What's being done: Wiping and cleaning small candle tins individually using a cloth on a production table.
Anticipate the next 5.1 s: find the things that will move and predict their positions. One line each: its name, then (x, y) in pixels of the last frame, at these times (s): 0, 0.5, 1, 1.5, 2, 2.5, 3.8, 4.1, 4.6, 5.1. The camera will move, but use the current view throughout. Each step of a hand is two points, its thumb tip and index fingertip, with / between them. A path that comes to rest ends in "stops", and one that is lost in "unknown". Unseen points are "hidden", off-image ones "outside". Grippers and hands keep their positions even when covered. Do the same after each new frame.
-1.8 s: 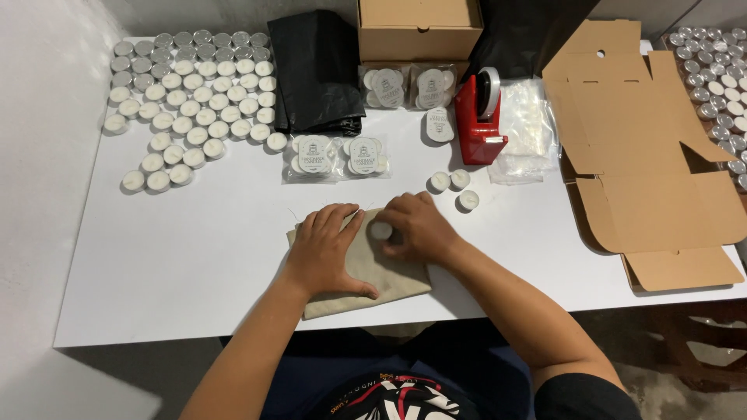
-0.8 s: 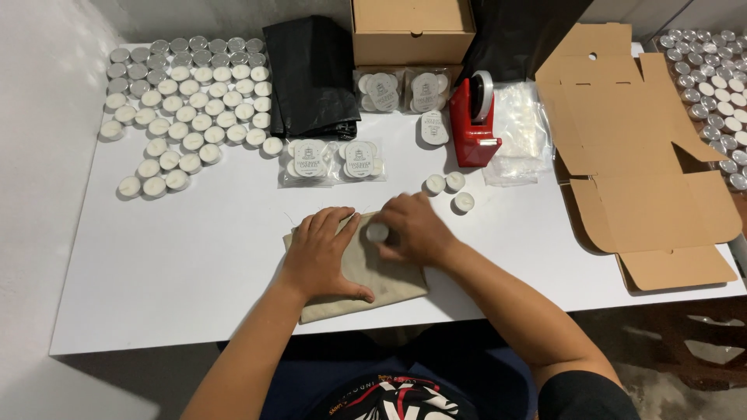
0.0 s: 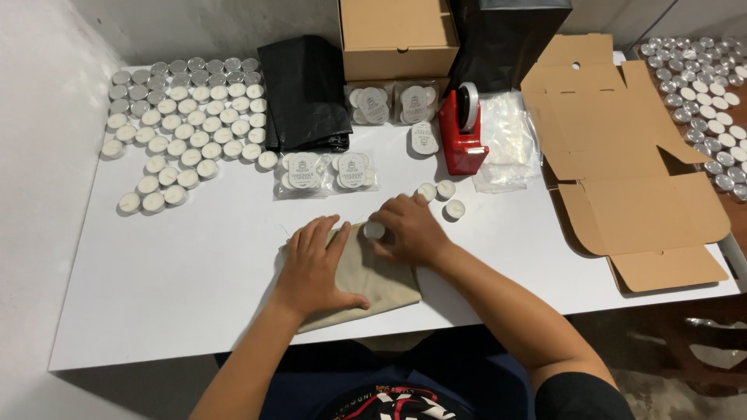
white tealight candle in metal tin: (373, 230) (364, 247) (351, 279) (355, 243) (351, 234) (323, 292) (326, 238) (333, 283) (367, 223) (355, 259)
left hand: (374, 307)/(350, 232) (384, 358)/(370, 312) (367, 344)/(369, 314) (368, 346)/(370, 312) (367, 344)/(371, 312) (366, 344)/(368, 318) stops
right hand: (372, 246)/(371, 225) (366, 261)/(360, 240) (353, 286)/(342, 262) (358, 258)/(347, 238) (345, 255)/(344, 235) (326, 296)/(316, 272) (326, 253)/(321, 234) (336, 290)/(324, 267) (366, 242)/(362, 224) (359, 274)/(350, 251)

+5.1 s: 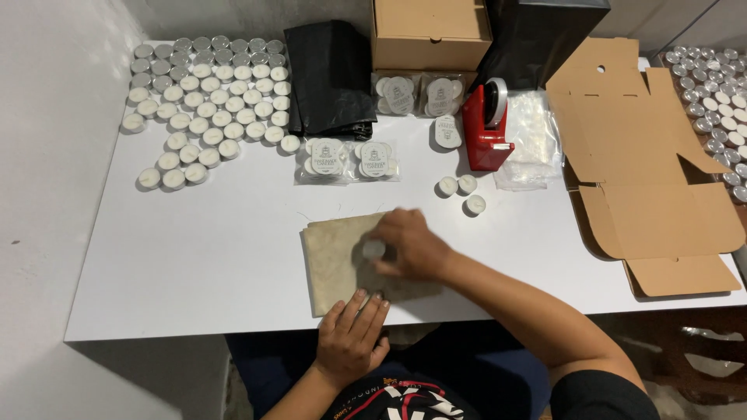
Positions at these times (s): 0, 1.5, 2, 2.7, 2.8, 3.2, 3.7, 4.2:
white tealight candle in metal tin: (373, 249) (409, 243) (399, 293) (382, 244) (384, 246) (384, 240) (385, 248) (385, 252)
left hand: (382, 331)/(386, 307) (381, 329)/(387, 303) (380, 326)/(388, 304) (374, 269)/(373, 235) (377, 270)/(375, 225) (383, 278)/(374, 223) (382, 278)/(374, 217) (382, 276)/(373, 214)
right hand: (376, 264)/(368, 240) (408, 263)/(403, 242) (407, 298)/(396, 274) (388, 258)/(385, 231) (386, 258)/(383, 231) (386, 252)/(383, 233) (384, 256)/(384, 235) (383, 261)/(384, 239)

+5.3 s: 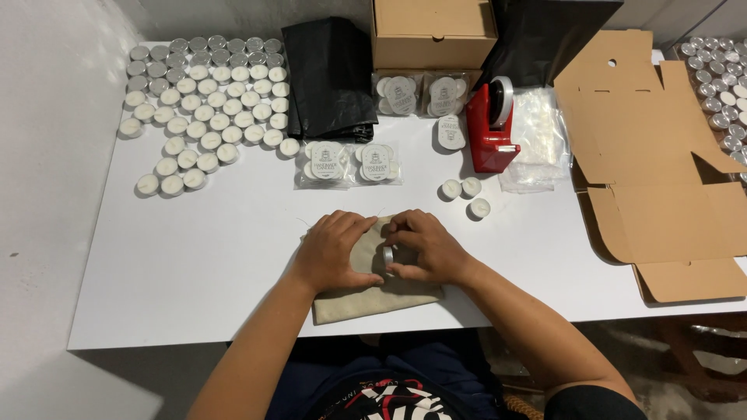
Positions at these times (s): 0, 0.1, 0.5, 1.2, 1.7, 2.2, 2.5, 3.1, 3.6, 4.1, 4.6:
white tealight candle in metal tin: (388, 257) (387, 260) (387, 245) (390, 262) (391, 262) (389, 253) (390, 246) (392, 248) (391, 247) (392, 254) (447, 217)
right hand: (385, 268)/(387, 244) (385, 272)/(389, 248) (385, 259)/(386, 233) (387, 269)/(386, 249) (389, 269)/(389, 247) (387, 266)/(390, 242) (390, 254)/(385, 234) (393, 246)/(388, 234) (392, 249)/(389, 236) (390, 264)/(389, 244) (438, 227)/(441, 206)

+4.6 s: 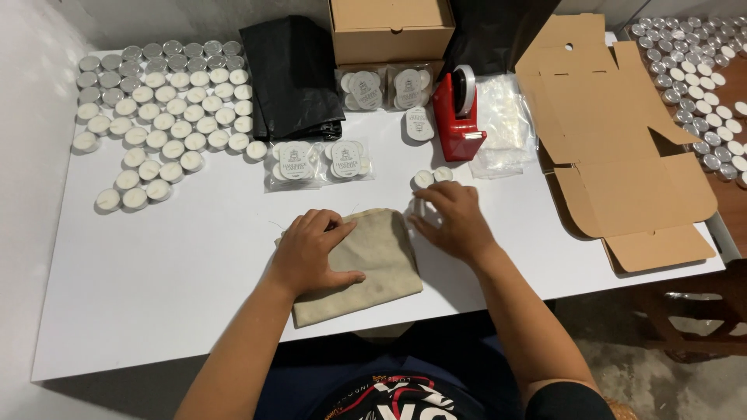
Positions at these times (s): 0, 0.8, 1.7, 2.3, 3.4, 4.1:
white tealight candle in metal tin: (170, 171) (170, 171) (170, 171) hidden (254, 241) (262, 253)
white tealight candle in metal tin: (127, 180) (127, 180) (127, 180) (121, 181) (211, 231) hidden
white tealight candle in metal tin: (148, 170) (148, 170) (148, 170) (144, 170) (238, 227) (241, 244)
left hand: (367, 277)/(352, 225) (367, 275)/(352, 226) (361, 271)/(352, 226) (197, 196)/(171, 178) (289, 281)/(252, 231) (274, 262)/(262, 244)
right hand: (413, 218)/(414, 197) (418, 207)/(429, 174) (373, 253)/(363, 214) (363, 267)/(351, 231) stops

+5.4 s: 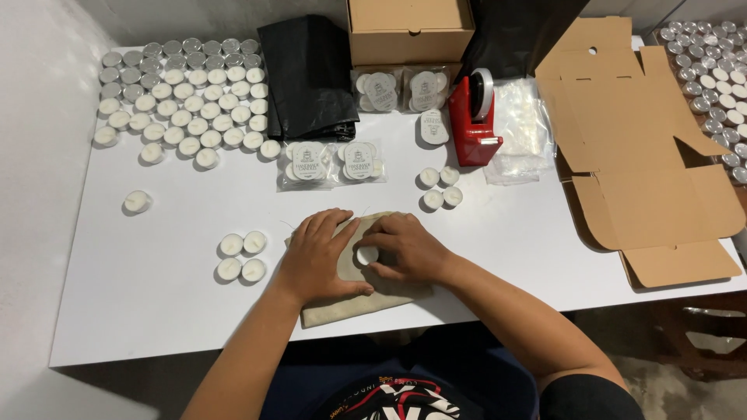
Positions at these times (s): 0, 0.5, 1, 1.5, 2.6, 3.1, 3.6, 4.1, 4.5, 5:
right hand: (369, 268)/(364, 244) (365, 269)/(367, 245) (361, 272)/(370, 244) stops

